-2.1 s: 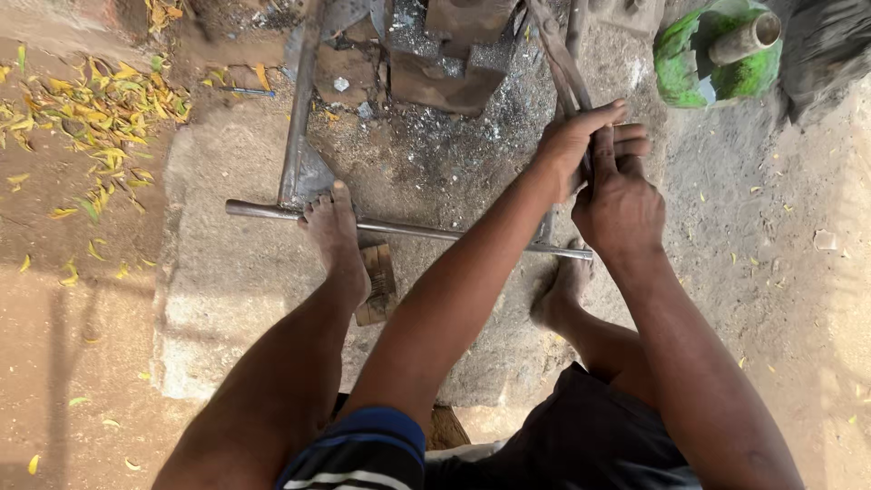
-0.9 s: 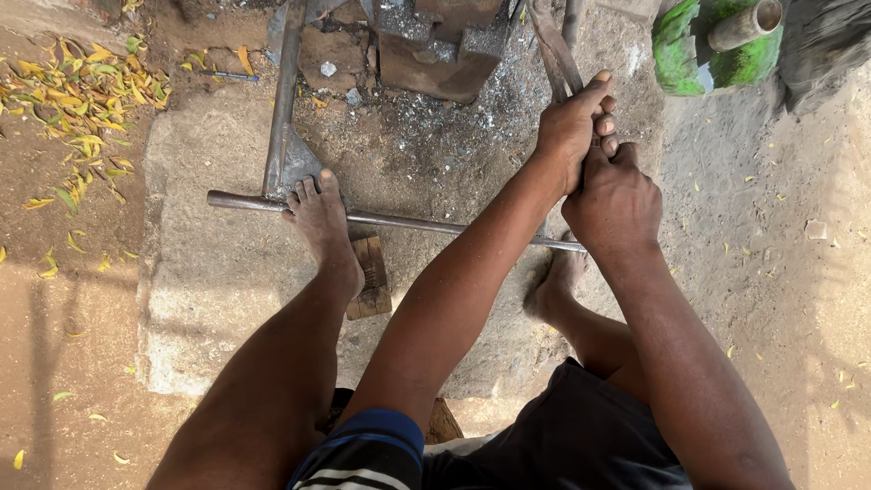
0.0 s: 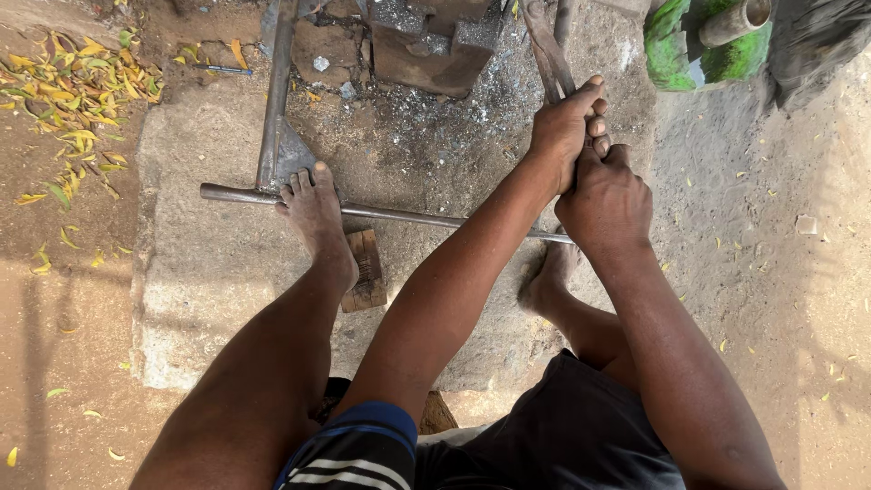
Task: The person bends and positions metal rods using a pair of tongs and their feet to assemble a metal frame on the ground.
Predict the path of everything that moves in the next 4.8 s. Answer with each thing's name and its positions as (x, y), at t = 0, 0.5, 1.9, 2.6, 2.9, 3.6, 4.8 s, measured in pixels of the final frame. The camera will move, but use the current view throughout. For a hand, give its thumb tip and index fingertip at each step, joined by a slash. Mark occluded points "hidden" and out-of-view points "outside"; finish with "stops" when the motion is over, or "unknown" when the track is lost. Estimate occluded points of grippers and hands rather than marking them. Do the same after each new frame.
long metal tongs: (558, 79) (555, 80) (515, 82) (520, 62) (507, 75) (505, 80) (524, 72)
left hand: (596, 85)/(605, 87) (594, 80)/(599, 91) (537, 120)/(524, 129) (536, 98)/(523, 108) (529, 103)/(516, 115) (533, 95)/(513, 120) (563, 63)/(554, 92)
right hand: (576, 184)/(591, 156) (570, 180)/(584, 150) (519, 178)/(521, 175) (515, 152)/(515, 153) (515, 172)/(514, 165) (513, 162)/(517, 155) (544, 152)/(529, 169)

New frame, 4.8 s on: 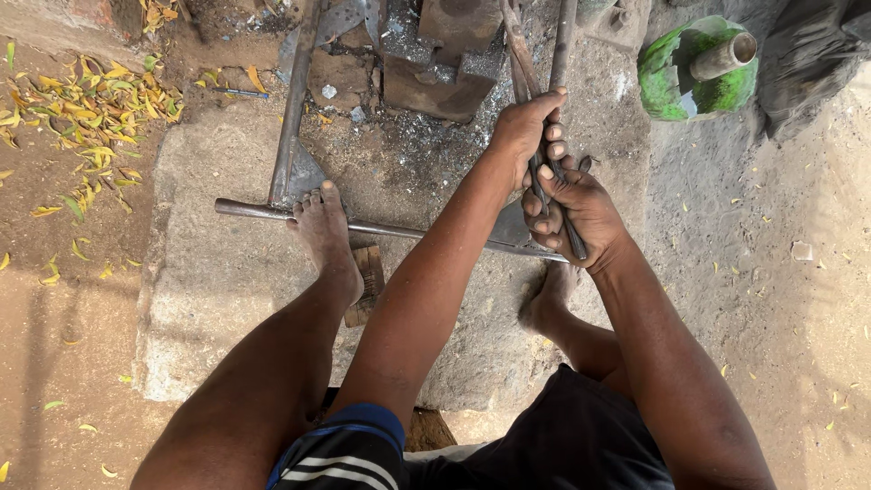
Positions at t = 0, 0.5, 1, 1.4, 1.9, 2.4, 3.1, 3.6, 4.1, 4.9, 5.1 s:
long metal tongs: (528, 95) (526, 95) (526, 97) (523, 96) (509, 85) (503, 99) (520, 84) (508, 88) (512, 107) (613, 254) (610, 253)
flat gray metal piece: hidden hidden hidden hidden outside outside hidden hidden outside (617, 189) (613, 186)
left hand: (564, 88)/(555, 114) (564, 94)/(556, 119) (563, 99)/(557, 124) (548, 120)/(514, 133) (533, 109)/(518, 118) (531, 124)/(515, 130) (538, 108)/(522, 115) (526, 112)/(510, 118) (450, 149)/(412, 165) (271, 207)/(268, 203) (262, 211)/(260, 212)
right hand: (547, 168)/(533, 185) (548, 175)/(537, 189) (550, 170)/(537, 195) (523, 185)/(515, 187) (516, 164)/(514, 161) (509, 185)/(512, 181) (516, 159)/(513, 160) (511, 167)/(508, 160) (510, 174)/(517, 134) (603, 286)/(601, 274) (600, 279)/(598, 268)

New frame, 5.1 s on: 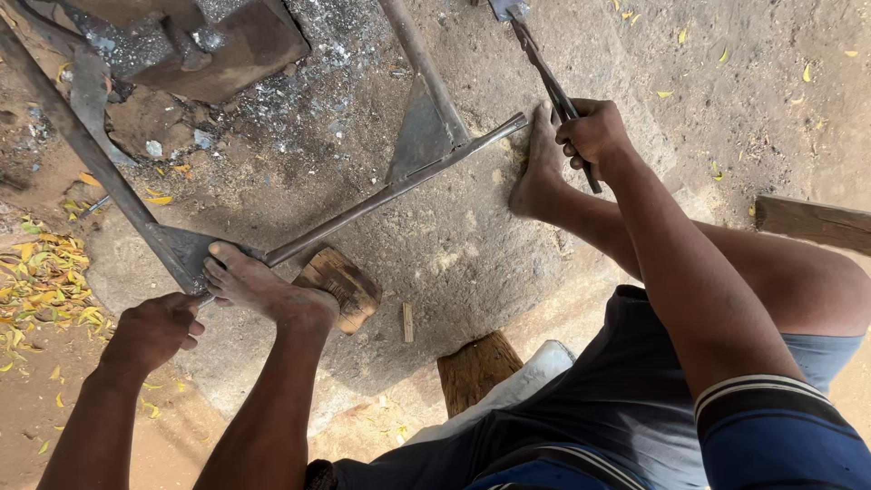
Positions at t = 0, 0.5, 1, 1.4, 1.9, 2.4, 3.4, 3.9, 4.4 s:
long metal tongs: (555, 93) (550, 90) (550, 88) (552, 88) (553, 88) (546, 83) (547, 76) (548, 83) (472, 24)
flat gray metal piece: (508, 7) (503, 7) (494, 11) (492, 10) (489, 9) (486, 7) outside (492, 2) outside
left hand: (191, 311)/(197, 307) (187, 313)/(196, 307) (181, 316)/(191, 308) (179, 318)/(187, 311) (177, 319)/(187, 312) (178, 319)/(190, 313) (185, 320)/(195, 312) (187, 324)/(199, 315) (279, 244)/(280, 242)
right hand: (559, 133)/(554, 119) (554, 132)/(553, 111) (554, 127)/(550, 105) (556, 124)/(554, 101) (556, 124)/(555, 102) (550, 119)/(545, 100) (553, 109)/(548, 94) (555, 110)/(550, 102) (507, 93)/(505, 109)

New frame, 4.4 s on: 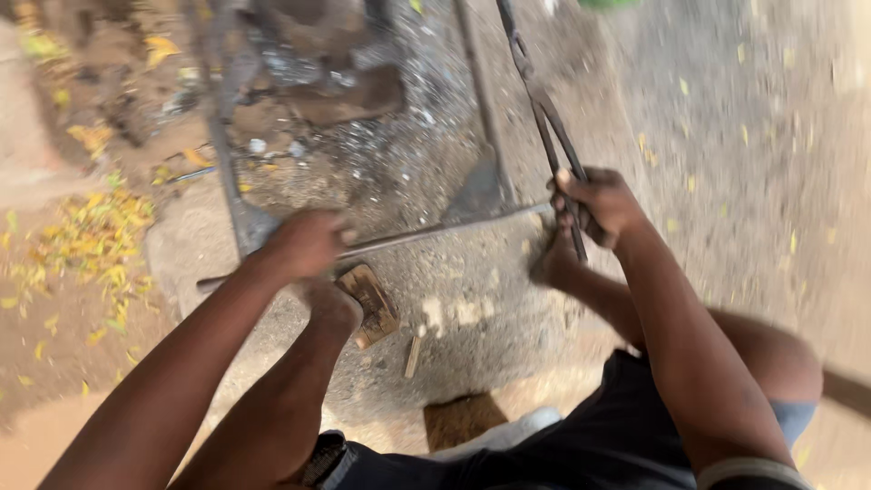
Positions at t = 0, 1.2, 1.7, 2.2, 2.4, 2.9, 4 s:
long metal tongs: (548, 125) (403, 96) (402, 94) (401, 96) (403, 95) (402, 97) (393, 93)
flat gray metal piece: (506, 14) hidden hidden hidden hidden hidden outside
left hand: (343, 243)/(342, 242) (444, 73)/(450, 101) (450, 75)/(454, 101) (447, 77)/(451, 102) (449, 79)/(454, 102) (448, 82)/(453, 106) (433, 100)/(420, 125)
right hand: (561, 177)/(555, 188) (434, 163)/(449, 160) (432, 165)/(447, 163) (432, 164)/(446, 162) (436, 165)/(451, 162) (438, 169)/(449, 165) (438, 201)/(441, 198)

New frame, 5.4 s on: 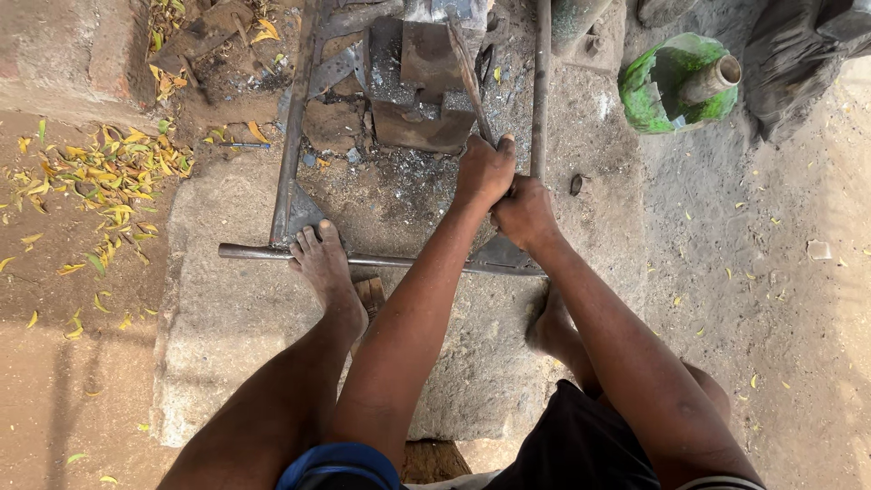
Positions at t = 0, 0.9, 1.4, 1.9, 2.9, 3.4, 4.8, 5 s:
long metal tongs: (480, 116) (513, 128) (514, 123) (515, 122) (491, 128) (479, 128) (523, 109) (523, 106)
flat gray metal piece: (453, 8) (485, 6) (464, 16) (459, 19) (440, 23) (436, 24) hidden hidden
left hand: (510, 137)/(482, 148) (543, 147)/(523, 168) (546, 145)/(529, 162) (542, 144)/(529, 162) (522, 144)/(512, 166) (501, 146)/(497, 166) (524, 122)/(547, 122) (526, 119)/(549, 118)
right hand: (494, 203)/(495, 207) (521, 221)/(524, 208) (534, 196)/(538, 189) (534, 201)/(537, 185) (518, 204)/(516, 193) (500, 208)/(499, 190) (537, 175)/(543, 106) (538, 175)/(541, 105)

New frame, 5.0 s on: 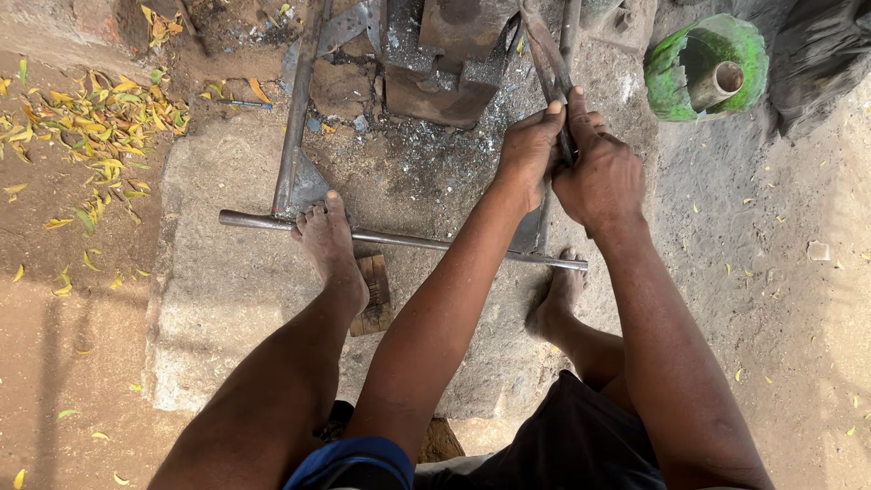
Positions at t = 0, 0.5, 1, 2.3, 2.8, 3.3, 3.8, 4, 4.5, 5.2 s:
long metal tongs: (557, 87) (560, 84) (565, 78) (562, 74) (562, 73) (561, 73) (560, 69) (559, 64) (550, 49) (544, 44)
left hand: (559, 101)/(583, 103) (562, 102)/(581, 103) (566, 92)/(587, 95) (565, 93)/(585, 99) (567, 92)/(587, 99) (564, 90)/(587, 98) (563, 88)/(584, 93) (563, 82)/(584, 89) (552, 62)/(576, 69) (547, 57)/(570, 65)
right hand: (566, 164)/(577, 87) (576, 161)/(582, 88) (579, 152)/(583, 77) (585, 155)/(585, 81) (582, 154)/(585, 77) (579, 154)/(584, 75) (581, 152)/(585, 76) (579, 144)/(582, 67) (571, 129)/(573, 54) (562, 119)/(566, 47)

